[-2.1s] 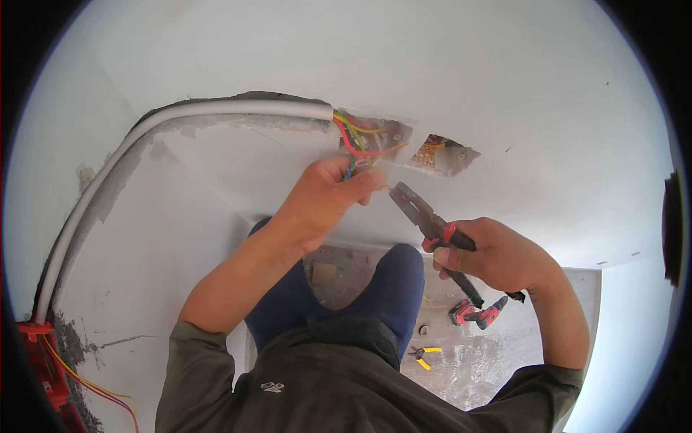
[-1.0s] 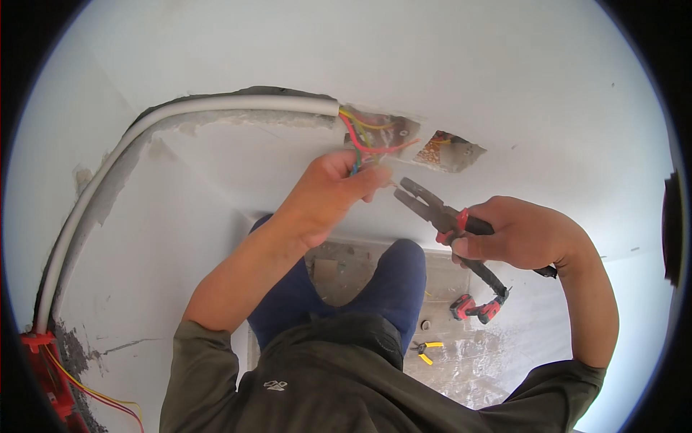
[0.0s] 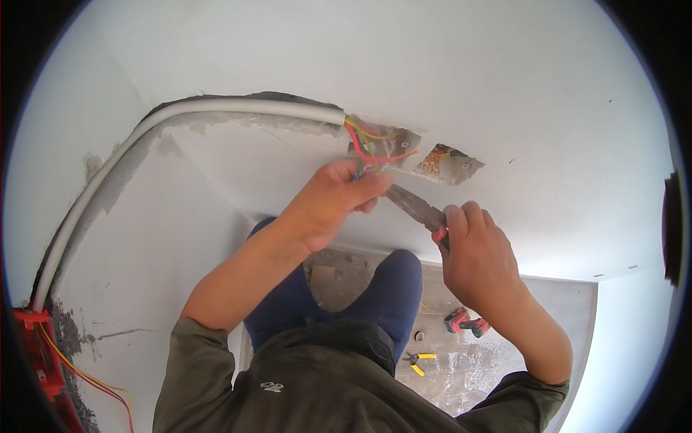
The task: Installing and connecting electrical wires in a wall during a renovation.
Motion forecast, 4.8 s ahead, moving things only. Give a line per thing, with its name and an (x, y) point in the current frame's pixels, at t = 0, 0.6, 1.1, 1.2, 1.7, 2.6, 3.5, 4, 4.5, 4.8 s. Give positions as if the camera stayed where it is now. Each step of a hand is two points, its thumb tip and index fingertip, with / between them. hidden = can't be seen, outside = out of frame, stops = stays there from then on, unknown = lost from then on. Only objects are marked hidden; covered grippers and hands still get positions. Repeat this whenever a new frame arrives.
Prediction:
red and black combination pliers: (439, 227) (406, 252) (421, 241) (420, 244) (407, 255) (429, 246) (417, 281) (433, 281) (434, 294) (462, 282)
left hand: (385, 177)/(386, 176) (377, 169)/(384, 177) (380, 174)/(386, 181) (382, 173)/(388, 180) (382, 172)/(389, 179) (375, 172)/(385, 179) (397, 184)/(410, 173) (351, 185)/(352, 162) (359, 174)/(361, 160) (345, 169)/(346, 150)
right hand: (449, 242)/(454, 216) (398, 270)/(390, 274) (409, 256)/(420, 221) (409, 257)/(421, 222) (403, 268)/(386, 263) (420, 262)/(420, 237) (413, 294)/(405, 274) (435, 286)/(420, 259) (429, 294)/(423, 278) (451, 269)/(438, 261)

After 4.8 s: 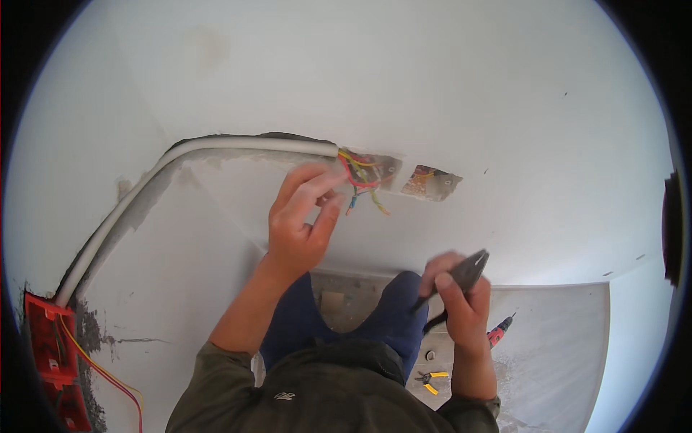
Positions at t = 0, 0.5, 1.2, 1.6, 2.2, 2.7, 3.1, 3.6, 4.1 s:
red and black combination pliers: (452, 286) (450, 236) (416, 228) (417, 213) (440, 239) (440, 211) (434, 204) (430, 209) (437, 210)
bundle of coloured electrical wires: (362, 183) (361, 182) (370, 185) (379, 175) (384, 178) (380, 179) (374, 175) (381, 175) (375, 175)
left hand: (340, 196)/(340, 179) (338, 192)/(354, 182) (353, 199)/(363, 189) (376, 189)/(378, 174) (379, 189)/(380, 181) (379, 193)/(377, 186) stops
right hand: (439, 274)/(429, 270) (418, 214)/(414, 191) (391, 210)/(385, 196) (397, 192)/(401, 191) (427, 208)/(415, 182) (425, 206)/(398, 178) (406, 210)/(394, 194) (396, 196)/(413, 198) (408, 210)/(389, 187)

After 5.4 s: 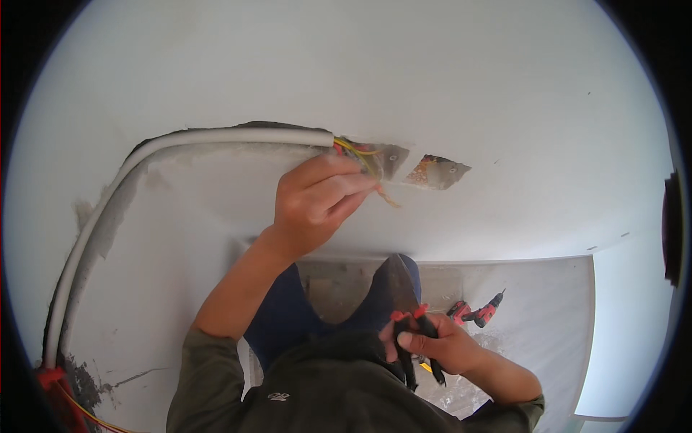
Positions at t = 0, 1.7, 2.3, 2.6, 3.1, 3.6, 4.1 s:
red and black combination pliers: (411, 315) (391, 268) (380, 270) (346, 316) (393, 269) (399, 246) (404, 282)
bundle of coloured electrical wires: (364, 169) (319, 208) (313, 215) (308, 214) (309, 210) (307, 207) (310, 204)
left hand: (366, 187)/(368, 181) (326, 202)/(328, 208) (334, 193)/(342, 213) (337, 207)/(338, 217) (339, 203)/(336, 213) (336, 198)/(336, 209) (340, 197)/(340, 210)
right hand: (407, 333)/(385, 336) (404, 273)/(369, 302) (387, 272)/(362, 265) (344, 319)/(330, 320) (411, 298)/(401, 298) (417, 280)/(409, 290) (414, 280)/(367, 293)

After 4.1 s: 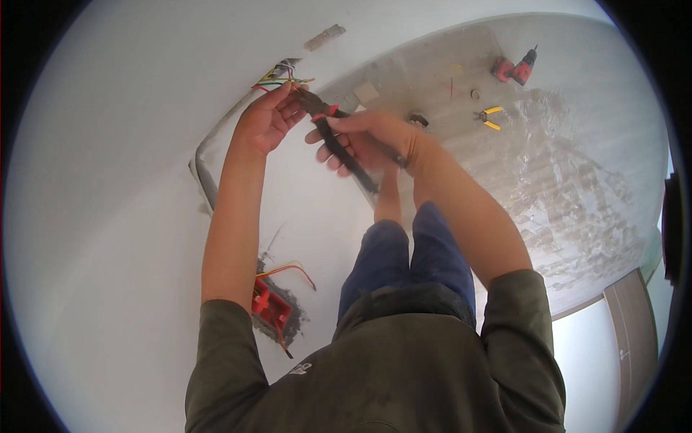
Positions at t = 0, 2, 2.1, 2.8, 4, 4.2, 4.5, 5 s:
red and black combination pliers: (332, 123) (479, 196) (479, 197) (476, 197) (433, 187) (403, 163) (365, 126) (344, 112)
left hand: (284, 84)/(293, 86) (374, 185)/(378, 190) (372, 186)/(374, 193) (395, 181)/(387, 176) (333, 136)/(342, 129) (275, 115)/(290, 107) (281, 84)/(303, 86) (287, 80)/(301, 84)
right hand: (333, 122)/(316, 141) (480, 196)/(470, 195) (480, 197)/(470, 195) (477, 196)/(466, 195) (430, 196)/(427, 185) (400, 173)/(400, 158) (357, 138)/(371, 137) (337, 124)/(342, 125)

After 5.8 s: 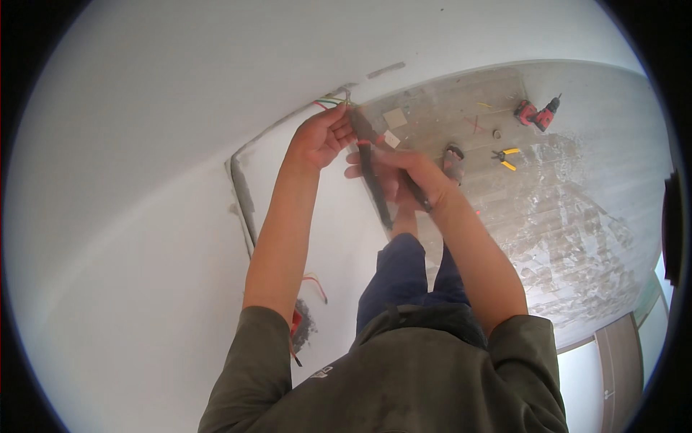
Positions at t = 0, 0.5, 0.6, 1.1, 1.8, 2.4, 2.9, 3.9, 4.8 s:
red and black combination pliers: (373, 150) (391, 136) (391, 131) (394, 130) (390, 150) (388, 136) (389, 153) (391, 151) (370, 158)
right hand: (380, 149)/(362, 159) (407, 152)/(408, 141) (407, 149)/(408, 140) (405, 141)/(410, 139) (382, 161)/(380, 164) (405, 154)/(407, 154) (382, 163)/(380, 167) (384, 159)/(385, 166) (378, 155)/(356, 171)

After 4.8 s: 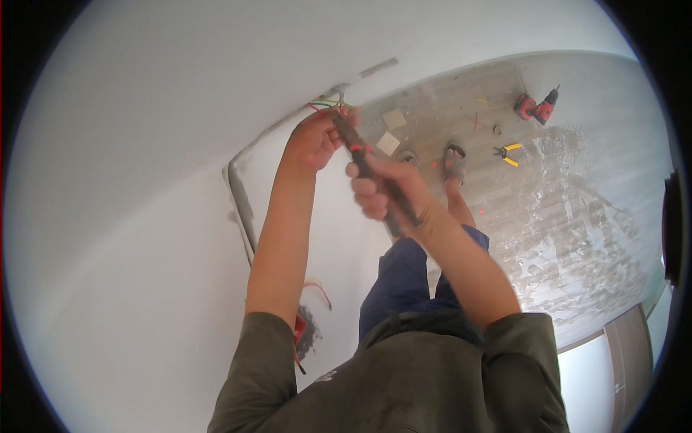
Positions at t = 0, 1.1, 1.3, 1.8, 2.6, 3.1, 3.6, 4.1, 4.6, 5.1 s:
red and black combination pliers: (364, 159) (375, 150) (372, 151) (372, 151) (389, 138) (388, 135) (382, 147) (399, 145) (384, 125) (376, 151)
right hand: (372, 156)/(350, 173) (371, 148)/(360, 162) (370, 148)/(357, 169) (370, 147)/(355, 167) (400, 154)/(403, 150) (404, 148)/(404, 148) (379, 146)/(374, 163) (394, 162)/(394, 147) (401, 146)/(397, 130) (374, 163)/(376, 170)

